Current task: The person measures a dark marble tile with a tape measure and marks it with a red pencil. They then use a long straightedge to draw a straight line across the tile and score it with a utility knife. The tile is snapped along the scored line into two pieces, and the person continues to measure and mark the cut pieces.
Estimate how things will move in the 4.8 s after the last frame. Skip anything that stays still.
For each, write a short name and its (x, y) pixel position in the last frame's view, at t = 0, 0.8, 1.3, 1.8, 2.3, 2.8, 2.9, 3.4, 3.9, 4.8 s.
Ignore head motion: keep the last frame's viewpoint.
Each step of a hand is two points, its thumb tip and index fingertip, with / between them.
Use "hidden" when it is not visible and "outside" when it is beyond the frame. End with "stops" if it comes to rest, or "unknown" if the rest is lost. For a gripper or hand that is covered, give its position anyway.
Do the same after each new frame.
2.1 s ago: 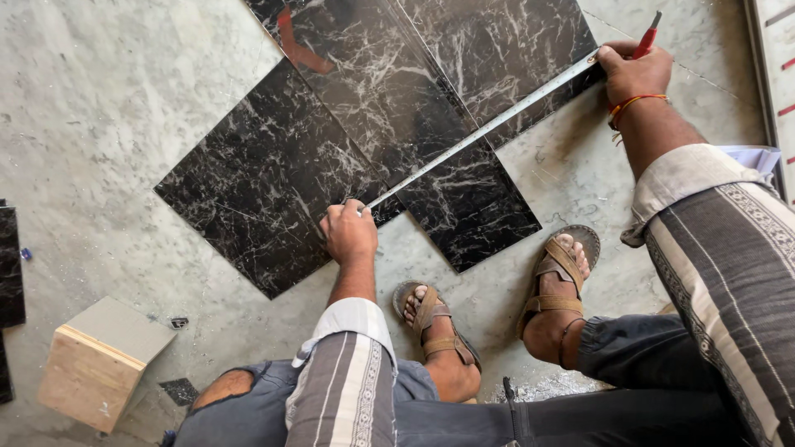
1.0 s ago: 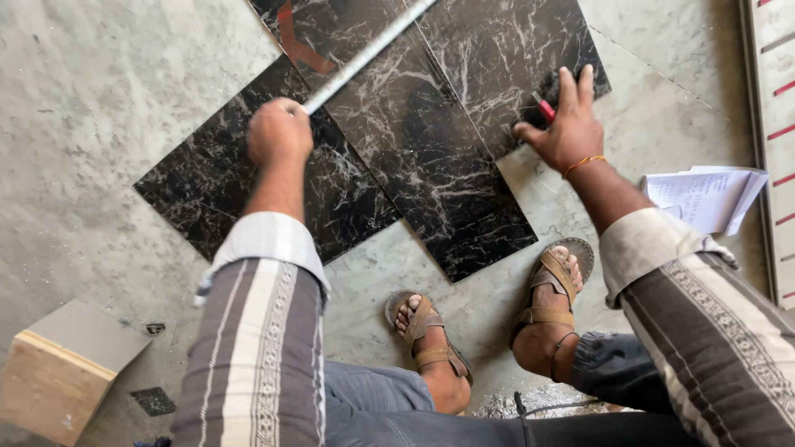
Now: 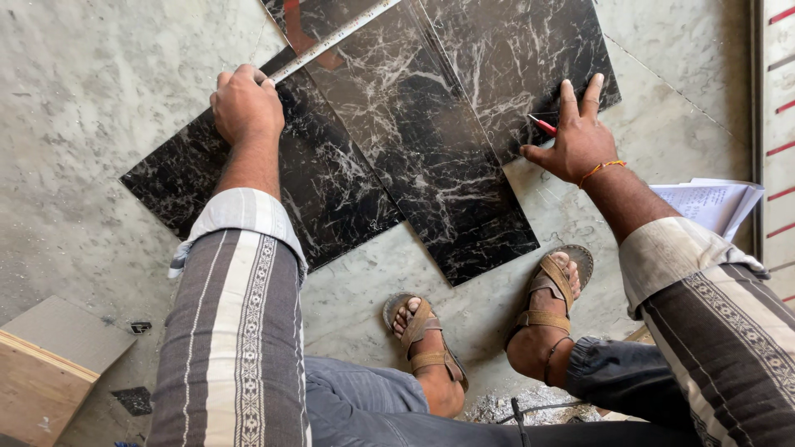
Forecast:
white and blue tape measure: (258, 84) (236, 145) (229, 168) stops
red utility knife: (544, 125) (542, 123) (537, 122) (539, 96) (446, 14) outside outside outside (428, 16) (508, 182)
left hand: (271, 87)/(264, 85) (261, 128)/(221, 98) (439, 146)/(380, 55) (455, 150)/(399, 47) stops
right hand: (525, 154)/(572, 79) (527, 151)/(569, 79) (523, 148)/(567, 79) (535, 110)/(542, 113) (446, 15)/(463, 33) outside outside outside (430, 28)/(448, 34) (511, 193)/(523, 195)

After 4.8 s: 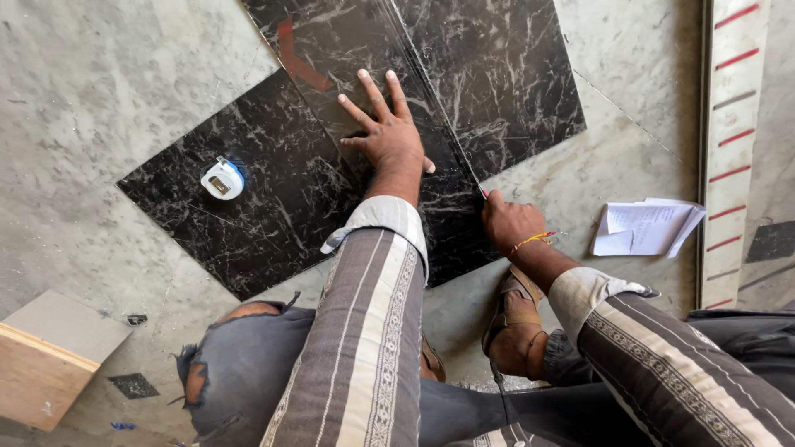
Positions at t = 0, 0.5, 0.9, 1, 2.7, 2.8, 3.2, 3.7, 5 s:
white and blue tape measure: (224, 180) (224, 180) (224, 180) (224, 180) (224, 180) (241, 196) (297, 249) (355, 286) (346, 287)
red utility knife: (484, 195) (484, 191) (497, 197) (505, 177) hidden hidden (584, 96) (576, 114) (588, 113)
long narrow black marble panel: (379, 118) (379, 118) (379, 118) (379, 118) hidden (706, 162) (675, 62) stops
wide black marble panel: (317, 168) (317, 168) (317, 168) (317, 168) (317, 168) (317, 168) (354, 141) (319, 161) (313, 155)
left hand: (434, 165)/(387, 69) (435, 164)/(386, 67) (436, 164)/(388, 71) (433, 163)/(379, 78) (334, 139)/(320, 97) (281, 164)/(260, 104) (305, 256)/(306, 246) (370, 283)/(354, 261) (396, 258)/(410, 239)
right hand: (487, 206)/(498, 208) (486, 202)/(497, 205) (499, 200)/(505, 208) (504, 192)/(514, 194) unknown

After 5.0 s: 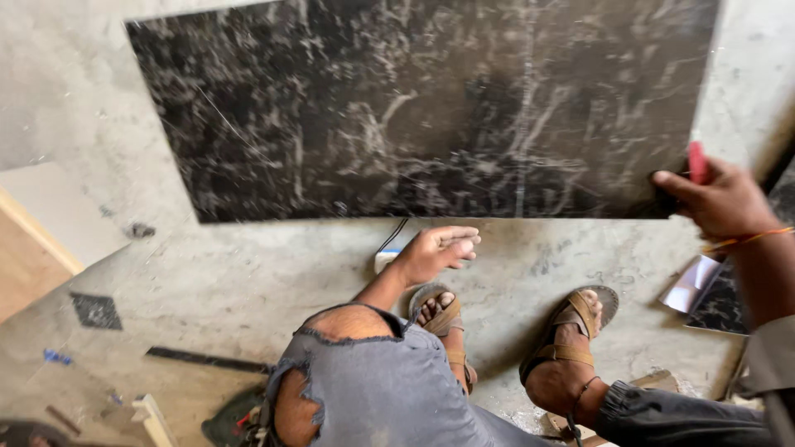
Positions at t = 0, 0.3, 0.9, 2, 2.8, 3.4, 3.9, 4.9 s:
red utility knife: (697, 161) outside (589, 235) (616, 40) (612, 25) (613, 71) (641, 266) (693, 235)
wide black marble panel: (410, 112) (470, 120) (402, 120) (366, 99) stops
small black marble offcut with red triangle mark: hidden hidden (587, 97) (525, 103) (523, 100) (517, 105) (517, 105) (612, 98)
left hand: (467, 244)/(475, 231) (470, 245)/(493, 184) (463, 231)/(481, 182) (468, 212)/(476, 135) (466, 212)/(473, 138) (465, 211)/(472, 135) (464, 212)/(472, 135) (461, 207)/(457, 124)
right hand: (661, 178)/(674, 188) (764, 178)/(772, 186) (561, 249)/(581, 205) (618, 28)/(619, 4) (614, 8)/outside (613, 64)/(612, 43) (626, 266)/(626, 261) (667, 216)/(675, 217)

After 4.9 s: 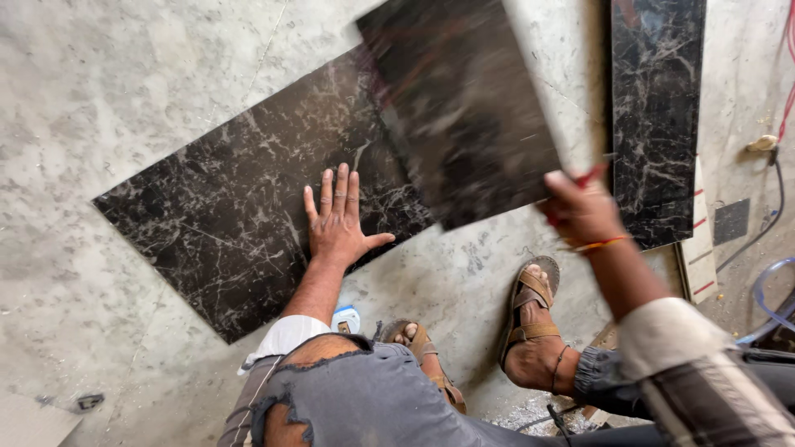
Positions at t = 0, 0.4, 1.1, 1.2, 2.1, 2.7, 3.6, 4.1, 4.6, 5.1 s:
red utility knife: (579, 186) (594, 218) (478, 196) (479, 191) (482, 180) (478, 168) (484, 164) stops
wide black marble panel: (273, 192) (273, 192) (310, 190) (306, 191) (313, 185) (300, 192) (307, 186) stops
small black marble offcut with red triangle mark: (462, 106) (586, 71) stops
left hand: (391, 241)/(354, 173) (390, 237)/(359, 179) (336, 308)/(268, 293) (329, 304)/(254, 304) (318, 311)/(251, 309) (321, 296)/(253, 295) (317, 301)/(249, 300) stops
right hand: (552, 179)/(560, 177) (574, 216)/(568, 215) (464, 206)/(476, 171) (461, 204)/(479, 171) (470, 188)/(482, 186) (469, 179)/(479, 174) stops

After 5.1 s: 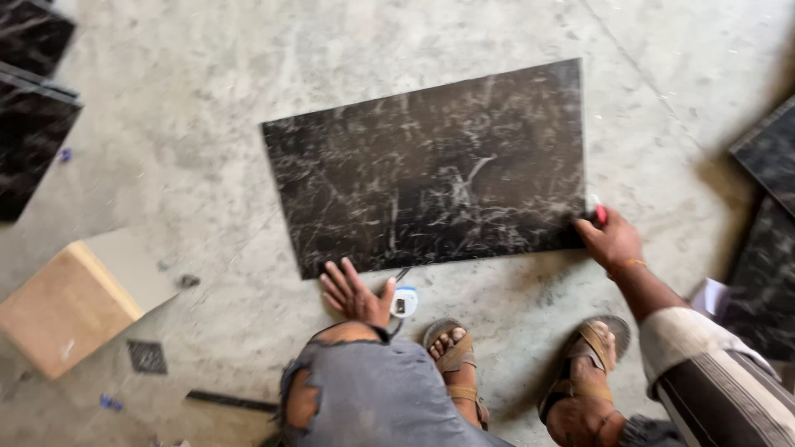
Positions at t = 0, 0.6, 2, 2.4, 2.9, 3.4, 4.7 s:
wide black marble panel: (431, 171) (406, 174) (441, 173) (444, 176) (451, 175) (452, 176) (436, 176)

